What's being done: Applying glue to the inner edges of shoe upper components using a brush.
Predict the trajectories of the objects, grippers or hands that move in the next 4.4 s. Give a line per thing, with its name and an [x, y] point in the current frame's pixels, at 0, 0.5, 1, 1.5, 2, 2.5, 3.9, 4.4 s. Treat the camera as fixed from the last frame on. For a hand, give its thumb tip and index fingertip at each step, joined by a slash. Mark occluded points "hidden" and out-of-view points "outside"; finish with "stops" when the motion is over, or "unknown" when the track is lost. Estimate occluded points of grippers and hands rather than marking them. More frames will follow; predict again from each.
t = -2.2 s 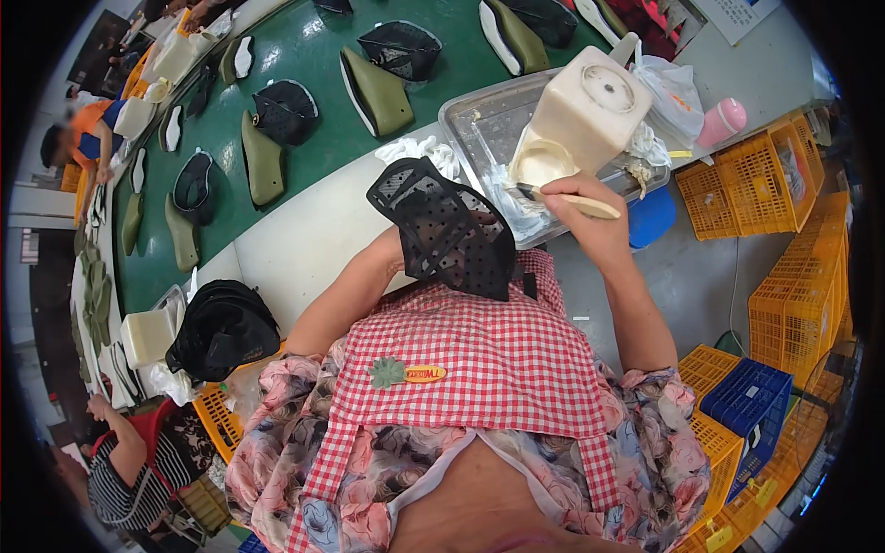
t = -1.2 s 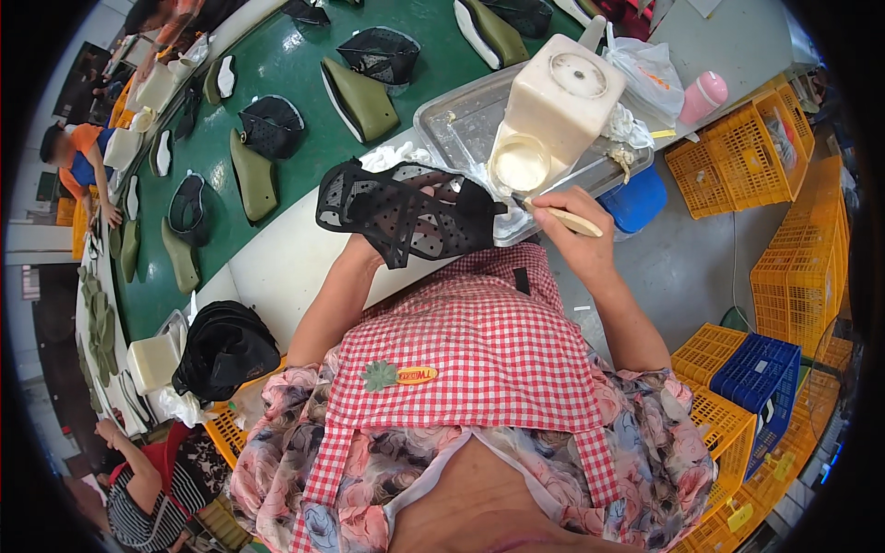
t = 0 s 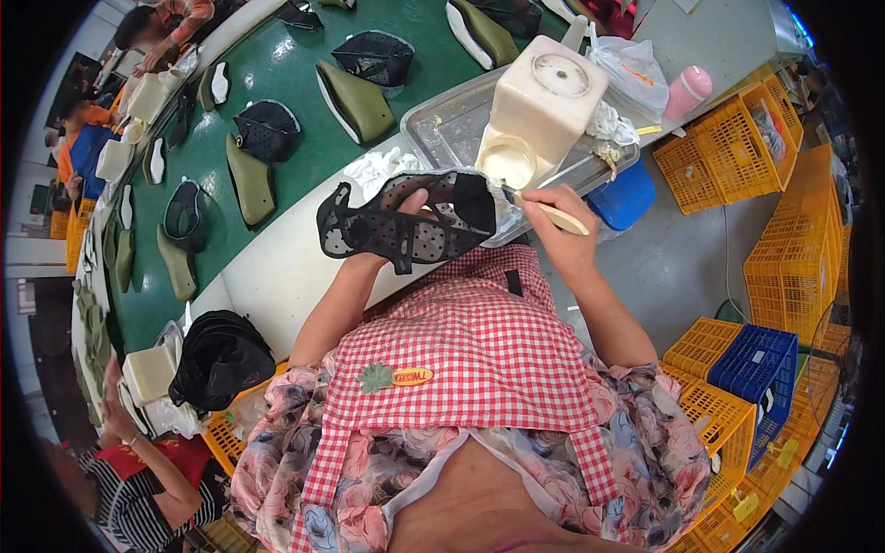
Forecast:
wooden-handled glue brush: [545, 210] [538, 226] [514, 187] [504, 159] [522, 167] [506, 181] [498, 215] [501, 195]
black dotted mesh shoe upper: [409, 218] [411, 230] [433, 212] [421, 198] [420, 190] [428, 200] [393, 180] [383, 199]
left hand: [422, 190]/[432, 180] [423, 199]/[432, 165] [402, 171]/[397, 133] [388, 164]/[443, 161] [407, 161]/[432, 153] [414, 193]/[424, 168] [353, 178]/[405, 146] [371, 202]/[423, 171]
right hand: [527, 208]/[529, 198] [520, 224]/[514, 215] [479, 207]/[492, 177] [478, 183]/[485, 154] [507, 166]/[503, 145] [492, 183]/[490, 164] [477, 234]/[485, 204] [482, 219]/[489, 186]

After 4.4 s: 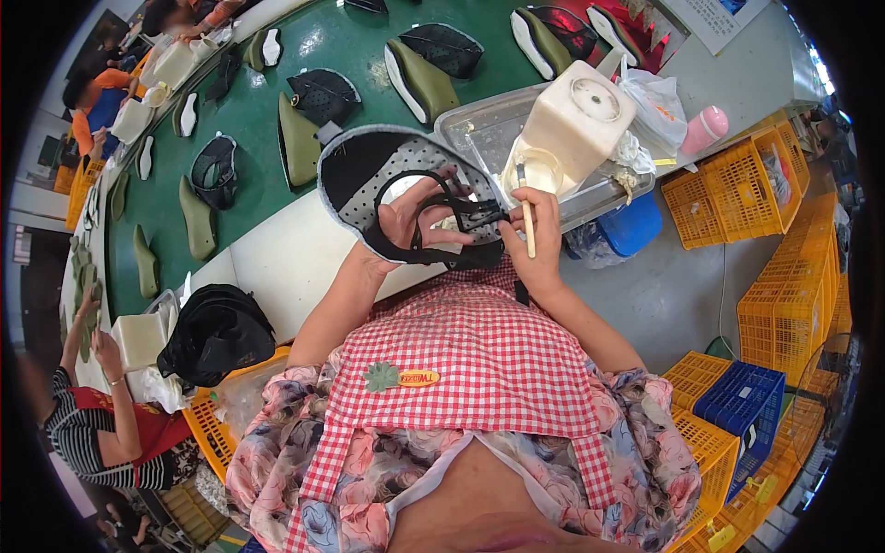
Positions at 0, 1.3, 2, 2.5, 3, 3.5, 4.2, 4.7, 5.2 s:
wooden-handled glue brush: [526, 205] hidden [510, 250] [517, 247] [508, 250] [529, 244] [514, 247] [523, 246] [525, 238]
black dotted mesh shoe upper: [412, 194] [404, 173] [418, 204] [404, 212] [408, 205] [410, 225] [404, 237] [404, 260] [407, 254]
left hand: [405, 192]/[453, 172] [363, 177]/[437, 172] [411, 196]/[440, 187] [380, 186]/[445, 188] [372, 188]/[453, 195] [377, 198]/[459, 206] [365, 204]/[456, 209] [404, 222]/[438, 216] [428, 221]/[431, 209]

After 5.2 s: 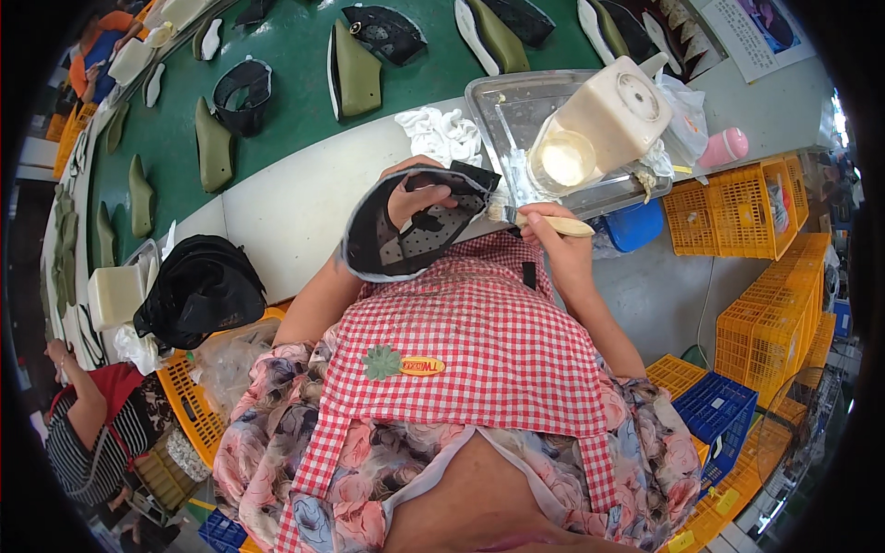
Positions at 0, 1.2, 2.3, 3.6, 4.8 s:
wooden-handled glue brush: [542, 221] [504, 248] [512, 253] [500, 240] [515, 221]
black dotted mesh shoe upper: [415, 221] [442, 199] [416, 197] [389, 193] [387, 201]
left hand: [443, 189]/[448, 177] [442, 172]/[450, 164] [364, 147]/[426, 149] [327, 147]/[393, 141] [332, 147]/[402, 142]
right hand: [530, 217]/[522, 210] [491, 246]/[485, 241] [499, 257]/[491, 246] [485, 248]/[479, 231] [504, 224]/[494, 212]

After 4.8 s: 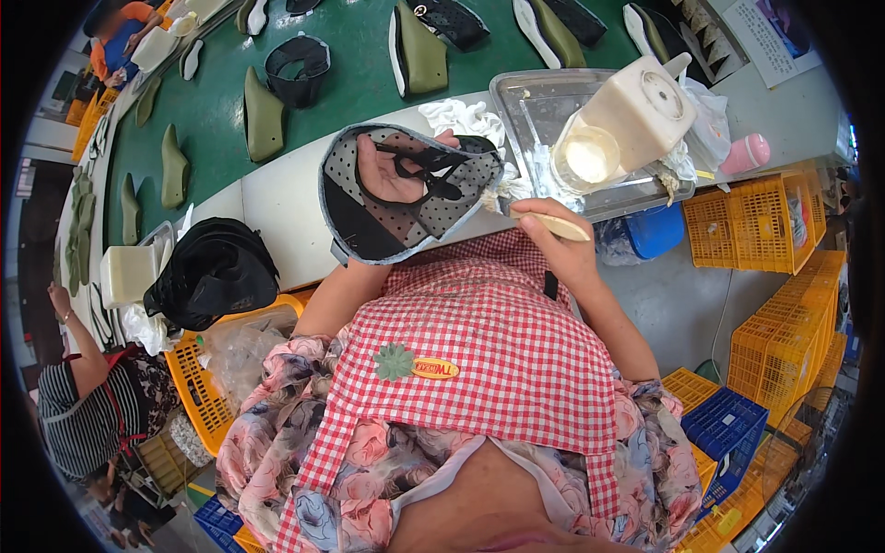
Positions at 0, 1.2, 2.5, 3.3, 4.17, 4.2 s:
wooden-handled glue brush: [536, 217] [435, 133] [513, 219] [508, 209] [513, 187] [512, 185]
black dotted mesh shoe upper: [407, 191] [447, 192] [462, 154] [465, 161] [187, 74] [188, 74]
left hand: [353, 133]/[424, 132] [406, 167]/[421, 144] [420, 204]/[438, 193] [416, 211]/[432, 199] [174, 88]/[180, 85] [176, 89]/[183, 86]
right hand: [525, 219]/[516, 207] [445, 154]/[422, 144] [496, 221]/[486, 210] [489, 213]/[480, 204] [506, 188]/[495, 181] [507, 190]/[497, 182]

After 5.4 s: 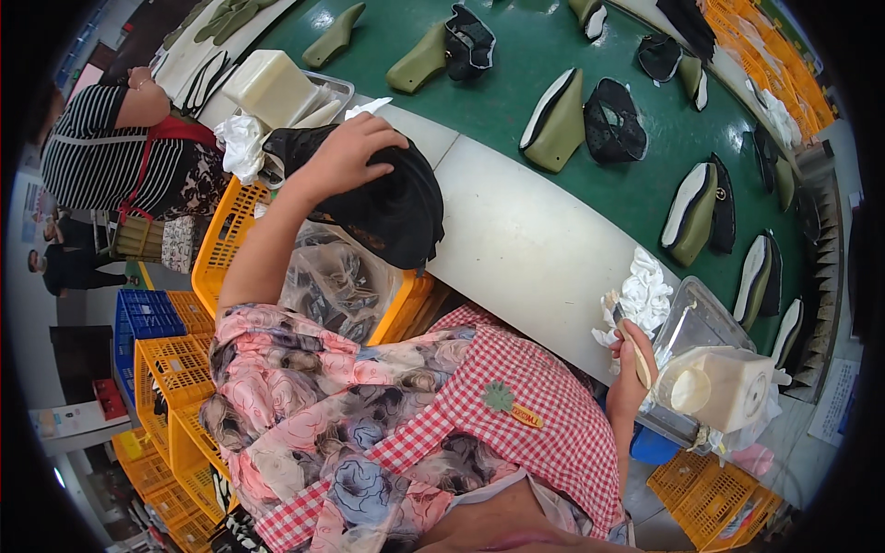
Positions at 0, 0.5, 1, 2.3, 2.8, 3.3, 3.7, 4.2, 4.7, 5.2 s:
wooden-handled glue brush: [629, 341] [630, 345] [624, 343] [651, 298] [644, 345] [663, 381] [671, 384] [671, 398] [653, 396] [659, 417]
black dotted mesh shoe upper: hidden hidden hidden [571, 267] [550, 337] [555, 340] [567, 325] [579, 319] [572, 322] [596, 317]
black dotted mesh shoe upper: hidden hidden hidden [534, 236] [578, 249] stops
stack of black shoe uppers: [371, 191] [406, 160] [403, 164] [411, 169] stops
left hand: [389, 166]/[400, 146] [415, 124]/[418, 111] [411, 136]/[421, 118] [575, 204]/[563, 199] [592, 323]/[618, 306] [615, 328]/[621, 336] [612, 343]/[615, 349] [616, 339]/[616, 341] [628, 326]/[627, 334] [651, 310]/[654, 318]
right hand: [627, 341]/[627, 322] [625, 343]/[626, 325] [620, 341]/[619, 323] [620, 305]/[643, 283] [622, 343]/[637, 322] [656, 372]/[662, 359] [670, 381]/[677, 378] [664, 389]/[672, 383] [646, 388]/[654, 383] [655, 406]/[664, 403]

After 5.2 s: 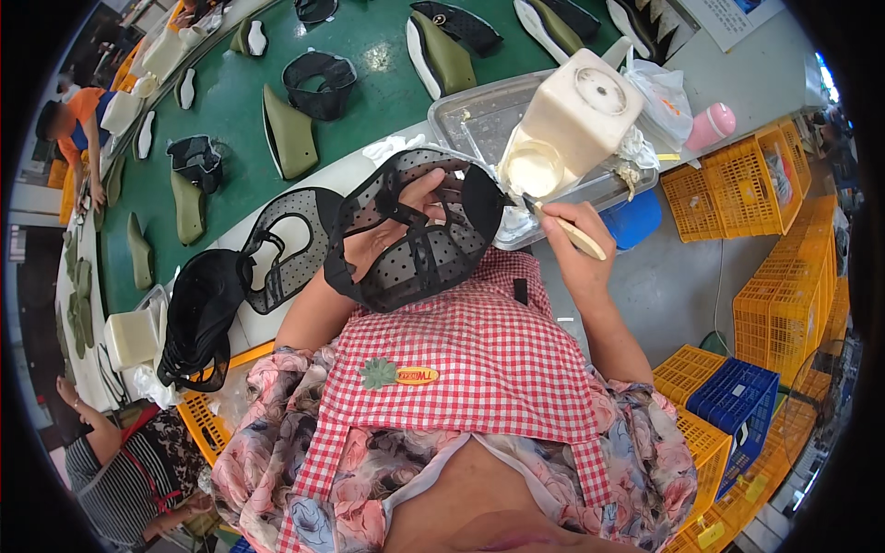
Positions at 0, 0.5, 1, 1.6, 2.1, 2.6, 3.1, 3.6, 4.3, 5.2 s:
wooden-handled glue brush: [560, 224] [569, 226] [541, 240] [523, 213] [490, 194] [502, 200] [506, 186] [511, 241] [501, 241] [507, 223]
black dotted mesh shoe upper: [415, 229] [424, 222] [426, 222] [439, 206] [423, 194] [418, 207] [425, 211] [411, 201] [399, 179] [411, 175]
left hand: [443, 171]/[463, 169] [450, 164]/[469, 160] [428, 149]/[451, 138] [413, 155]/[406, 115] [426, 187]/[437, 173] [421, 180]/[433, 177] [431, 185]/[443, 190] [414, 166]/[432, 167] [389, 147]/[415, 152] [396, 139]/[449, 153]
right hand: [543, 221]/[547, 211] [555, 222]/[559, 212] [529, 238]/[527, 228] [489, 235]/[500, 203] [463, 222]/[472, 193] [485, 203]/[481, 175] [489, 187]/[482, 165] [496, 242]/[493, 223] [489, 245]/[489, 226] [496, 224]/[497, 206]

